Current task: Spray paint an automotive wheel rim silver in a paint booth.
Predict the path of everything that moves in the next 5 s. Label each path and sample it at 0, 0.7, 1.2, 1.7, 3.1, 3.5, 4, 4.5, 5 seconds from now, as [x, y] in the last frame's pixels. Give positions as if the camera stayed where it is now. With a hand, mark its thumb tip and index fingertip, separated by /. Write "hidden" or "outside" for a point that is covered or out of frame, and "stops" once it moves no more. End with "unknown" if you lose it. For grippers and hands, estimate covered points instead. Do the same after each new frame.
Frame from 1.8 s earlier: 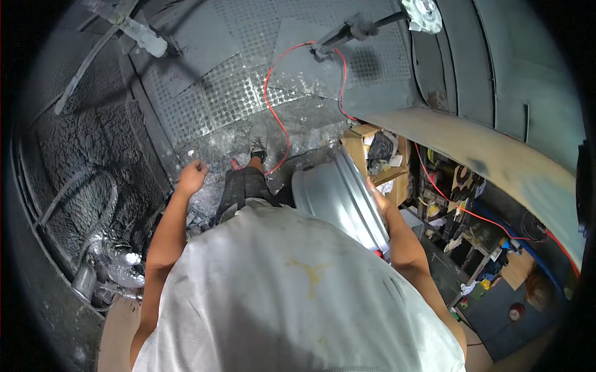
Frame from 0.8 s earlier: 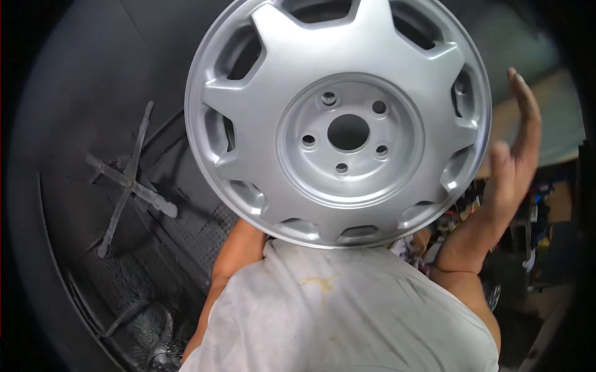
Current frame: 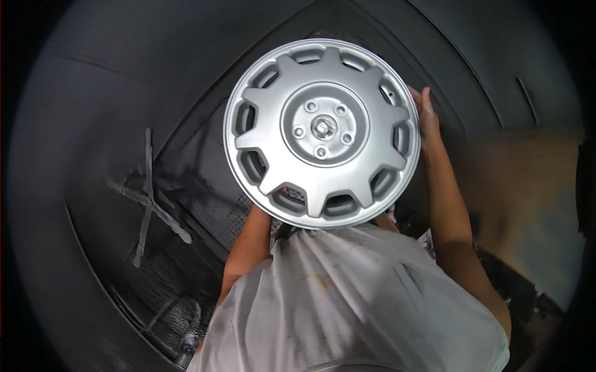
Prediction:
silver wheel rim: [322, 133] [298, 263] stops
left hand: [255, 154]/[273, 144] [297, 284]/[297, 278] [314, 297]/[310, 289] [312, 296]/[311, 292] [302, 303]/[302, 298] [306, 304]/[304, 300] [303, 299]/[299, 295] [319, 320]/[318, 311] [312, 344]/[309, 342]
right hand: [421, 88]/[402, 89] [348, 281]/[353, 272] [365, 275]/[366, 275] [351, 239]/[352, 239] [352, 216]/[354, 217] [337, 251]/[337, 254] [379, 280]/[379, 276] [369, 308]/[370, 299] [385, 299]/[387, 298]

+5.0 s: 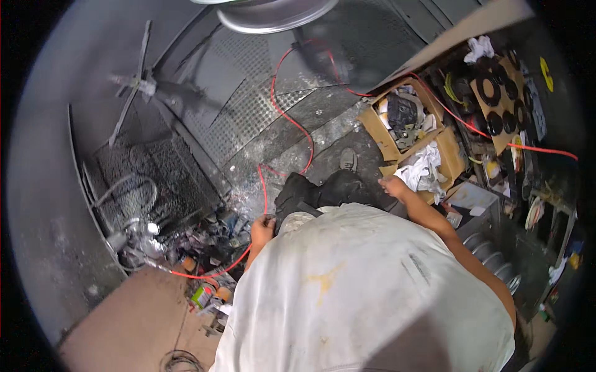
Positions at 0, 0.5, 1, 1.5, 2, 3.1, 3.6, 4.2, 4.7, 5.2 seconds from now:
spray gun with metal cup: [126, 249] [126, 249] [141, 225] [162, 179] [226, 135] [152, 218] [125, 228] [132, 248] [125, 256] [125, 256]
white paper paint strainer: [224, 309] [224, 309] [224, 309] [224, 309] [224, 309] [237, 312] [238, 312] [227, 312] [185, 298] [114, 254]
metal paint mixing cup: hidden hidden hidden hidden [228, 328] [231, 319] hidden hidden [152, 351] [118, 325]
red air hose: [298, 130] [298, 130] [234, 234] [227, 226] [250, 218] [229, 247] [215, 261] [221, 282] [185, 283] [185, 283]
left hand: [275, 219]/[274, 218] [185, 263]/[194, 265] [159, 256]/[163, 258] [190, 231]/[189, 229] [261, 193]/[248, 186] [244, 292]/[256, 303] [241, 297]/[246, 303] [234, 301]/[232, 306] [193, 293]/[180, 295] [167, 267]/[156, 275]
right hand: [377, 182]/[381, 187] [350, 174]/[355, 177] [302, 184]/[308, 180] [211, 209]/[210, 193] [227, 134]/[224, 126] [165, 216]/[165, 207] [119, 232]/[128, 229] [143, 244]/[135, 227] [175, 286]/[173, 282] [104, 249]/[105, 246]

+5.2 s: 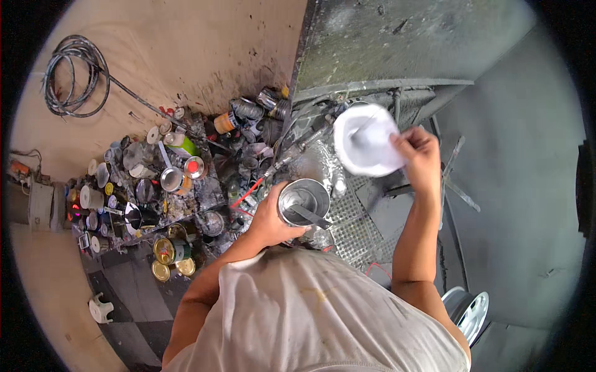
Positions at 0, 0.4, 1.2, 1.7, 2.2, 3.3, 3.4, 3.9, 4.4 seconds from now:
white paper paint strainer: [369, 139] [367, 110] stops
metal paint mixing cup: [304, 204] [334, 191] [320, 189] [354, 118] [375, 95] [370, 88] [369, 89] [224, 156] [166, 210]
flat metal stirring stick: [312, 217] [320, 200] [327, 188] [386, 132] [407, 105] [410, 107] [402, 104] [241, 150] [171, 205]
left hand: [307, 227]/[289, 182] [321, 214]/[294, 170] [309, 211]/[288, 166] [324, 148]/[305, 94] [337, 120]/[332, 73] [347, 116]/[330, 67] [352, 117]/[329, 69] [250, 174]/[204, 146] [182, 209]/[159, 214]
right hand: [393, 136]/[396, 145] [391, 117]/[395, 115] [343, 193]/[336, 185] [415, 138]/[405, 131] [437, 117]/[428, 109] [443, 111]/[433, 103] [444, 104]/[432, 97] [360, 170]/[353, 164] [339, 234]/[338, 228]

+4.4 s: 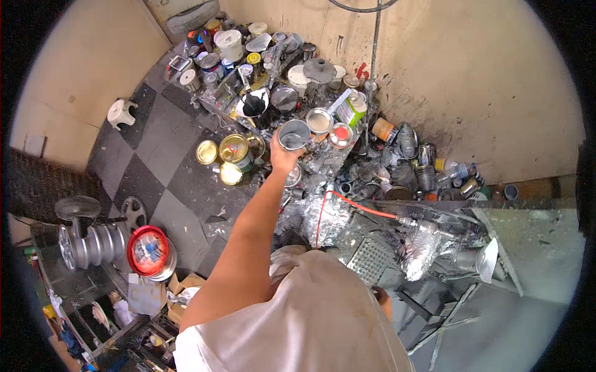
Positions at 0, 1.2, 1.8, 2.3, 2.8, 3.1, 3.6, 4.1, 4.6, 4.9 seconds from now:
spray gun with metal cup: [452, 247] [460, 245] [462, 268] [452, 298] [381, 249] [342, 224] [337, 209] [379, 258] [414, 368] outside
white paper paint strainer: [487, 260] [487, 260] [491, 279] [488, 308] [419, 237] [366, 198] [312, 121] [297, 134] stops
red air hose: [330, 193] [337, 194] [345, 233] [345, 244] [341, 259] [331, 258] [332, 257] [323, 295] [329, 335] [337, 364]
left hand: [303, 150]/[280, 130] [277, 209]/[275, 209] [275, 215]/[271, 214] [298, 216]/[299, 214] [352, 233]/[350, 221] [337, 206]/[344, 198] [292, 140]/[292, 134] [324, 225]/[326, 223] [354, 362]/[360, 358] outside/[338, 371]
right hand: [371, 294]/[373, 289] [459, 232]/[459, 226] [465, 250]/[464, 247] [444, 288]/[445, 287] [363, 255]/[377, 238] [334, 231]/[339, 218] [322, 225]/[329, 208] [352, 264]/[363, 252] [396, 354]/[393, 351] outside

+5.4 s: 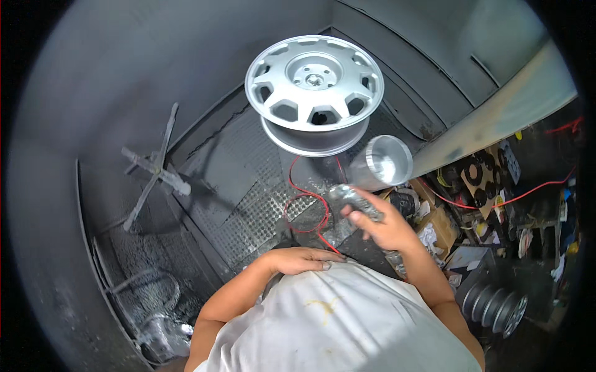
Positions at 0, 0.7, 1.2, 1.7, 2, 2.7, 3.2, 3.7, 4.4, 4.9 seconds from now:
silver wheel rim: [315, 91] [313, 88] [315, 96] [313, 87] [318, 88] [320, 87] [327, 98] [309, 95] [313, 94] [310, 101]
spray gun with metal cup: [365, 186] [335, 94] [373, 73] [391, 105] [396, 121] [399, 129] [379, 134] [379, 119] [296, 105] [295, 70]
red air hose: [319, 219] hidden hidden hidden hidden [418, 216] [405, 219] [401, 204] [363, 145] [367, 139]
left hand: [329, 267]/[342, 260] [289, 110]/[269, 87] [301, 67]/[286, 49] [362, 125]/[371, 95] [353, 127]/[364, 97] [351, 127]/[360, 100] [302, 150]/[319, 132] [350, 115]/[359, 99] [260, 141]/[272, 128] [267, 79]/[262, 64]
right hand: [353, 215]/[351, 192] [325, 108]/[322, 104] [357, 81]/[362, 79] [367, 113]/[379, 107] [377, 132]/[387, 123] [380, 151]/[384, 134] [361, 161]/[363, 142] [363, 140]/[370, 126] [292, 129]/[289, 123] [279, 90]/[284, 80]

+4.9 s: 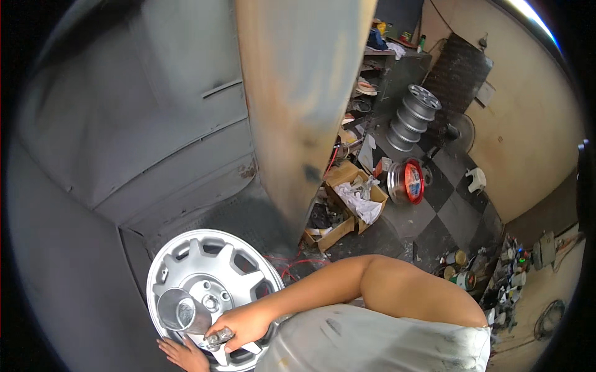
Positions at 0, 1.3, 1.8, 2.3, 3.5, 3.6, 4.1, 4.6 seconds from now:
spray gun with metal cup: [200, 325] [269, 269] [253, 260] [239, 307] [374, 254] [380, 253] [387, 267] [282, 322]
red air hose: [291, 267] hidden hidden hidden [331, 311] [341, 310] [361, 331] [321, 362]
left hand: [184, 338]/[164, 336] [254, 363]/[251, 359] [217, 343]/[184, 338] [226, 334]/[196, 326] [373, 336]/[366, 322] [380, 337]/[380, 327] [359, 346]/[362, 336] [282, 353]/[284, 350]
right hand: [230, 350]/[210, 338] [295, 297]/[275, 289] [271, 286]/[255, 269] [269, 331]/[251, 318] [369, 275]/[361, 260] [377, 273]/[368, 259] [393, 291]/[370, 274] [298, 351]/[278, 327]

